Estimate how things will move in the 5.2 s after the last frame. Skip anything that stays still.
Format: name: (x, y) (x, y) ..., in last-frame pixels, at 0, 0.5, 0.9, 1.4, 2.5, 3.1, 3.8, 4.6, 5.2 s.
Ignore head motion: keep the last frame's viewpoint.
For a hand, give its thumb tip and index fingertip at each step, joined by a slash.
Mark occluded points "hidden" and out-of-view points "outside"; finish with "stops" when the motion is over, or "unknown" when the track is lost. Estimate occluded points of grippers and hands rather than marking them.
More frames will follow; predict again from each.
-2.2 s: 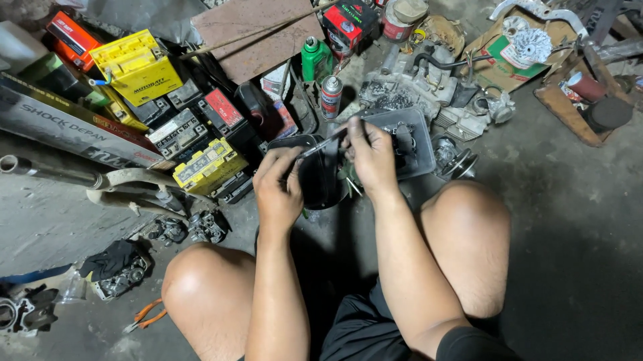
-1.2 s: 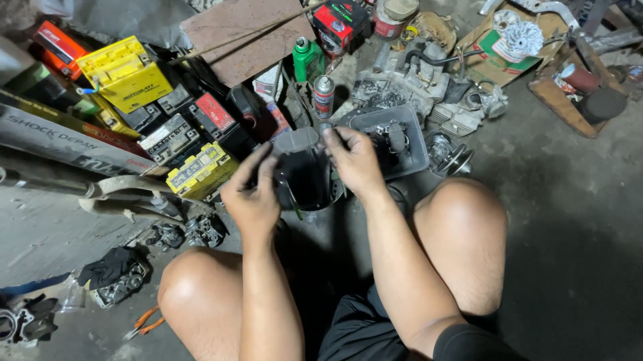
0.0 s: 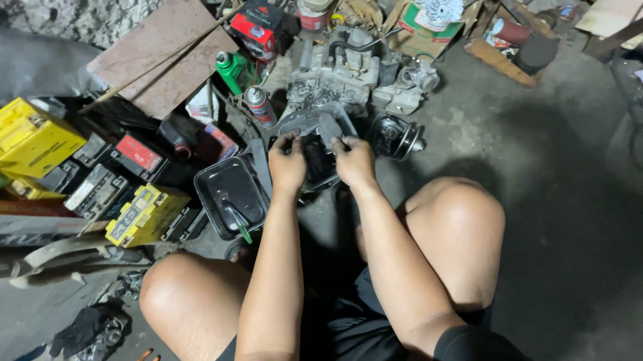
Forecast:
gray brake pad: (330, 128) (330, 136) (330, 136) (332, 136) (326, 137) (329, 140) (326, 140) (286, 125) (288, 125)
left hand: (295, 135)/(298, 130) (308, 130)/(306, 126) (309, 129)/(308, 129) (313, 124)/(314, 127) (310, 122)/(310, 130) (299, 131)/(300, 140) (305, 129)/(303, 134) (268, 137)/(270, 140) (267, 138)/(266, 147)
right hand: (331, 139)/(332, 141) (342, 152)/(349, 152) (335, 157)/(346, 154) (338, 154)/(347, 148) (335, 149)/(339, 142) (339, 154)/(341, 144) (340, 153)/(345, 143) (305, 119)/(296, 111) (307, 121)/(303, 113)

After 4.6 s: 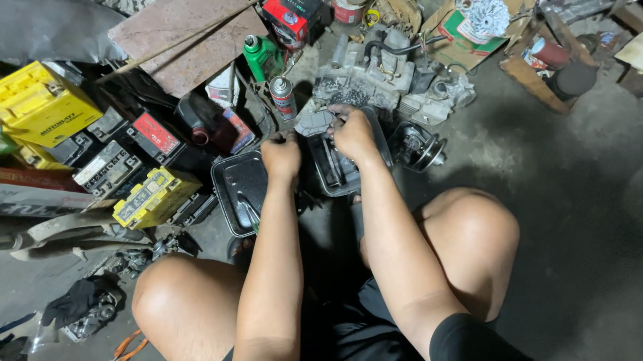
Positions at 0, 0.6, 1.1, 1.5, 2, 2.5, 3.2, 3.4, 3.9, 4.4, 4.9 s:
black brake caliper: (350, 155) (350, 155) (350, 155) (348, 140) (353, 139) (357, 124) (264, 150) (247, 175) (219, 219) (206, 236) (201, 200)
left hand: (294, 132)/(295, 135) (294, 134)/(290, 142) (279, 139)/(269, 128) (292, 141)/(285, 131) (300, 146)/(294, 145) (301, 145)/(286, 139) (204, 158)/(240, 133) (172, 183)/(208, 157) (153, 264)/(155, 181) (223, 262)/(187, 200) (161, 199)/(188, 189)
right hand: (337, 120)/(329, 109) (339, 122)/(335, 113) (349, 137)/(363, 134) (346, 157)/(361, 151) (351, 155)/(362, 151) (377, 126)/(385, 122) (300, 139)/(293, 133) (262, 163)/(251, 170) (240, 181)/(222, 207) (189, 200)/(209, 236) (239, 179)/(234, 166)

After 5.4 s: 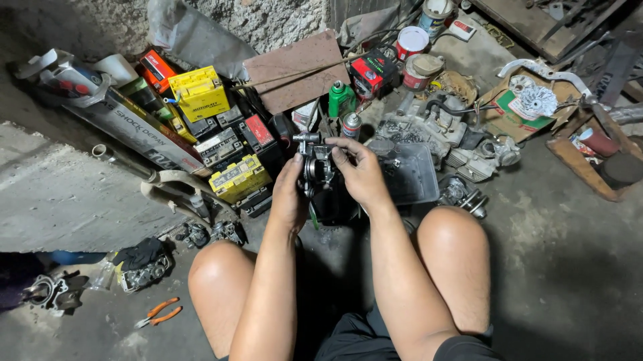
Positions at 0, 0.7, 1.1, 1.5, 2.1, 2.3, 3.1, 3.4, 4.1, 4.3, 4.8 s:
black brake caliper: (318, 164) (317, 175) (317, 177) (324, 168) (329, 153) (327, 152) (312, 151) (311, 151) (298, 158) stops
left hand: (302, 151)/(311, 156) (288, 146)/(321, 150) (297, 150)/(317, 150) (309, 145)/(325, 148) (316, 128)/(335, 136) (314, 129)/(332, 136) (305, 132)/(315, 139) (300, 130)/(312, 139) (289, 135)/(301, 144) (288, 138)/(301, 147) (293, 138)/(306, 148)
right hand: (332, 147)/(326, 138) (344, 144)/(334, 142) (321, 167)/(323, 149) (339, 154)/(334, 145) (362, 144)/(355, 140) (372, 141)/(365, 137) (374, 157)/(374, 152) (347, 182)/(352, 178) (353, 196)/(360, 183) (354, 194)/(359, 181) (354, 194)/(352, 183)

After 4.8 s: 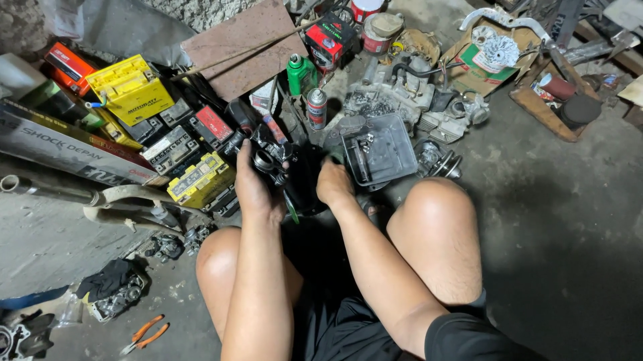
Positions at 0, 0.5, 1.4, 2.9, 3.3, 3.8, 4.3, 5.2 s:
black brake caliper: (267, 155) (268, 156) (279, 146) (278, 148) (281, 148) (270, 150) (267, 152) (259, 151)
left hand: (251, 133)/(268, 142) (250, 133)/(270, 141) (244, 135)/(278, 122) (260, 147)/(263, 144) (268, 148)/(266, 146) (252, 144)/(255, 146) (241, 145)/(250, 146) (232, 147)/(241, 142)
right hand: (330, 180)/(326, 167) (320, 170)/(320, 164) (289, 151)/(294, 119) (308, 155)/(304, 129) (311, 142)/(310, 136) (312, 146)/(309, 136) (309, 154)/(301, 144) (297, 150)/(291, 135)

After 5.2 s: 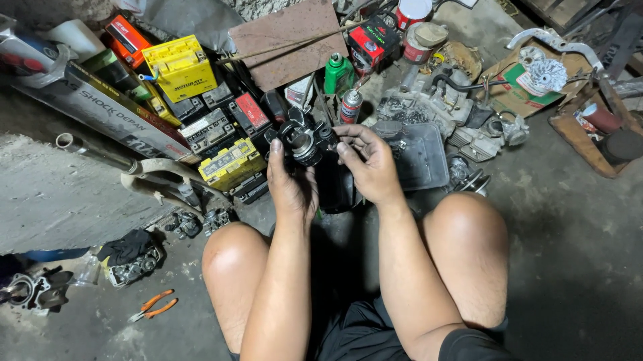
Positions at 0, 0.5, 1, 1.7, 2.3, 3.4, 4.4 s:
black brake caliper: (301, 141) (299, 143) (312, 144) (336, 167) (306, 157) (285, 157) (291, 157)
left hand: (276, 134)/(284, 131) (273, 138)/(281, 129) (297, 142)/(298, 135) (311, 132)/(332, 142) (262, 141)/(300, 134) (233, 158)/(273, 137) (246, 156)/(280, 139)
right hand: (338, 146)/(335, 130) (331, 147)/(333, 136) (338, 139)/(336, 125) (351, 137)/(349, 124) (361, 132)/(359, 123) (343, 172)/(351, 169) (361, 176)/(359, 171)

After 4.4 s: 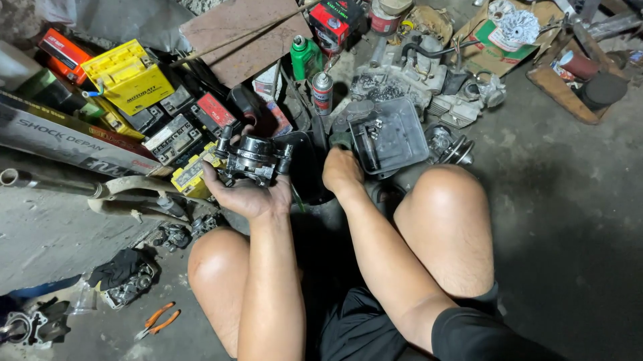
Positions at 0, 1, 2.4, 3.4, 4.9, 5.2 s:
black brake caliper: (253, 158) (255, 158) (246, 156) (245, 152) (268, 151) (285, 140)
flat metal file: (320, 137) (318, 133) (281, 132) (315, 121) hidden hidden
left hand: (203, 165)/(238, 141) (202, 164)/(238, 139) (202, 156)/(226, 134) (193, 153)/(219, 135) (226, 127)/(252, 128) (254, 111)/(276, 112)
right hand: (338, 164)/(337, 158) (327, 159)/(334, 155) (301, 144)/(307, 153) (327, 142)/(331, 140) (306, 134)/(293, 117) (309, 137)/(297, 122)

